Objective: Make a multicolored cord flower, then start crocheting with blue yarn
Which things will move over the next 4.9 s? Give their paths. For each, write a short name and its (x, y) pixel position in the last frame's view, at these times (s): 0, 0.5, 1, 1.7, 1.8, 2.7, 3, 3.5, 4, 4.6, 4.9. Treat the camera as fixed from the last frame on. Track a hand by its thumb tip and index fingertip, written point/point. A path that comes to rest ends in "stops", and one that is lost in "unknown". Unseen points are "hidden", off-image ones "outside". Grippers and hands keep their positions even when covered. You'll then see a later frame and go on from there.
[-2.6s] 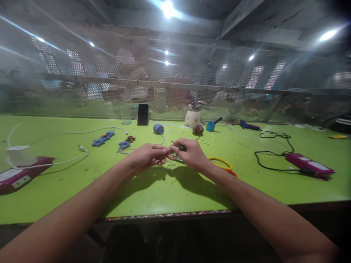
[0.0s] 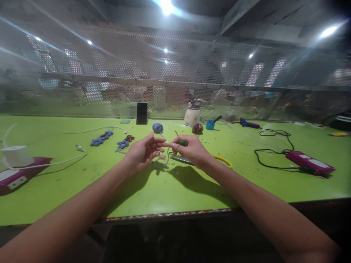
green-handled crochet hook: (182, 143) (188, 139) (186, 139) (179, 148) (179, 147) (182, 145) (181, 147) (179, 149) (173, 158) (174, 158) (183, 136)
blue yarn strand: (167, 151) (168, 145) (172, 149) (164, 147) (164, 147) (167, 148) (169, 152) (168, 150) (165, 151) (163, 149) (161, 149)
left hand: (155, 135)/(165, 140) (155, 134)/(167, 136) (167, 143)/(178, 154) (159, 135)/(167, 135) (158, 134)/(166, 135) (169, 146)/(173, 154) (170, 149)/(173, 157) (170, 150)/(173, 155) (171, 149)/(170, 153) (168, 148)/(168, 152) (164, 145)/(167, 147)
right hand: (169, 145)/(172, 149) (177, 139)/(178, 144) (175, 140)/(177, 145) (166, 150)/(169, 154) (166, 149)/(168, 153) (175, 148)/(173, 151) (176, 150)/(174, 152) (172, 151)/(171, 153) (169, 156)/(167, 159) (165, 157)/(162, 156) (181, 139)/(175, 140)

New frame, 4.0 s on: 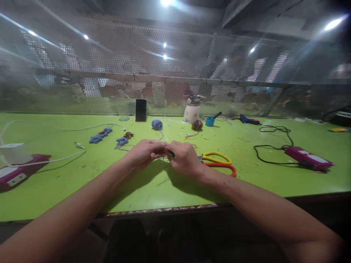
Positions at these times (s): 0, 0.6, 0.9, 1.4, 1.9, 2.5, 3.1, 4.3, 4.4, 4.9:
green-handled crochet hook: (172, 154) (173, 154) (182, 132) (179, 134) (175, 145) (172, 152) (167, 158) (172, 141) (173, 141) (175, 143)
blue yarn strand: (164, 148) (162, 145) (160, 145) (163, 141) (165, 139) (163, 141) (164, 145) (161, 137) (162, 135) (165, 139)
left hand: (170, 145)/(169, 149) (167, 144)/(167, 148) (163, 142)/(166, 143) (165, 140)/(168, 144) (169, 139)/(171, 139) (169, 140)/(170, 141) (168, 141)/(170, 143) (161, 134)/(162, 138) (162, 134)/(163, 139) (165, 137)/(166, 142)
right hand: (169, 152)/(166, 155) (164, 153)/(161, 152) (180, 135)/(174, 136) (178, 138)/(182, 148) (163, 146)/(162, 146) (162, 150)/(165, 158) (164, 158)/(161, 163) (173, 143)/(167, 146) (174, 142)/(168, 147) (174, 144)/(171, 148)

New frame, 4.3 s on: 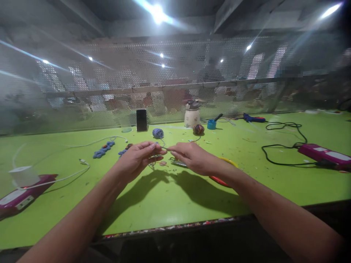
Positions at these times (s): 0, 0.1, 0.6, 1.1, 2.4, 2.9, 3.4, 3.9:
green-handled crochet hook: (171, 151) (172, 151) (175, 152) (177, 153) (194, 135) (171, 148) (179, 150) (179, 151)
right hand: (172, 153)/(166, 157) (173, 153)/(168, 157) (174, 154)/(171, 158) (174, 154)/(170, 158) (183, 141)/(182, 136) (175, 151)/(167, 155) (174, 153)/(168, 152) (172, 153)/(166, 151)

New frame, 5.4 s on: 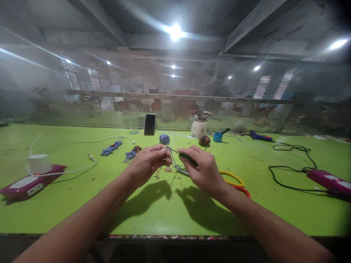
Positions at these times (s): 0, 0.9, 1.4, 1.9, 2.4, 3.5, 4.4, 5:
green-handled crochet hook: (186, 157) (186, 159) (186, 165) (183, 157) (182, 157) (186, 167) (190, 185) (191, 177)
blue yarn strand: (169, 150) (169, 158) (169, 165) (172, 157) (170, 155) (169, 156) (171, 163) (173, 159)
left hand: (168, 150)/(170, 155) (164, 155)/(163, 161) (164, 161)/(161, 168) (170, 158)/(171, 164) (171, 153)/(165, 163) (172, 152)/(161, 162) (171, 158)/(162, 170) (174, 154)/(169, 163)
right hand: (183, 158)/(176, 153) (187, 161)/(179, 162) (188, 167)/(176, 167) (186, 161)/(176, 159) (183, 160)/(175, 160) (182, 156)/(175, 159) (179, 177)/(173, 170) (177, 168)/(181, 177)

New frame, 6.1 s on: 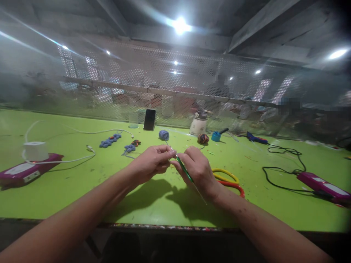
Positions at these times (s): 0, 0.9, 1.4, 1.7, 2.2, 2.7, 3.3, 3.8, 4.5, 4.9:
green-handled crochet hook: (185, 169) (181, 182) (180, 178) (181, 181) (189, 170) (207, 164) (213, 158) (205, 160) (201, 161) (197, 163)
left hand: (179, 152)/(171, 158) (182, 161)/(174, 167) (179, 157)/(173, 163) (181, 158)/(175, 164) (174, 155)/(171, 158) (172, 156)/(171, 158) (172, 157)/(171, 162) (175, 158)/(172, 160) (175, 153)/(173, 156) (175, 153)/(170, 157)
right hand: (174, 162)/(179, 166) (167, 173)/(173, 157) (167, 171)/(173, 148) (167, 169)/(177, 161) (177, 162)/(178, 169) (186, 158)/(184, 167) (191, 157)/(188, 167) (185, 157)/(185, 167) (183, 156)/(189, 167) (181, 159)/(188, 170)

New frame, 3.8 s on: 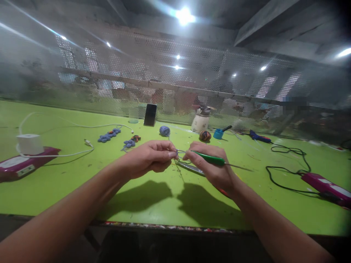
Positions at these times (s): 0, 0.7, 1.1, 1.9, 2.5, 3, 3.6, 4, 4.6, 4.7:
green-handled crochet hook: (210, 159) (205, 159) (200, 162) (211, 156) (202, 161) (197, 163) (186, 162) (185, 161) (182, 155) hidden
blue yarn strand: (177, 155) (177, 151) (175, 151) (175, 152) (176, 150) (177, 150) (171, 147) (172, 147) (176, 151) (175, 151)
left hand: (177, 156)/(173, 158) (177, 150)/(175, 153) (177, 150)/(172, 154) (176, 151)/(173, 155) (180, 150)/(178, 153) (180, 152)/(178, 160) (174, 147)/(166, 153) (172, 148)/(170, 153) (180, 153)/(179, 158) (180, 152)/(180, 157)
right hand: (188, 154)/(187, 165) (186, 154)/(192, 166) (183, 156)/(190, 169) (188, 153)/(187, 165) (185, 156)/(192, 168) (182, 157)/(186, 167) (178, 160)/(173, 154) (199, 140)/(198, 143) (179, 155)/(178, 153) (178, 155)/(175, 153)

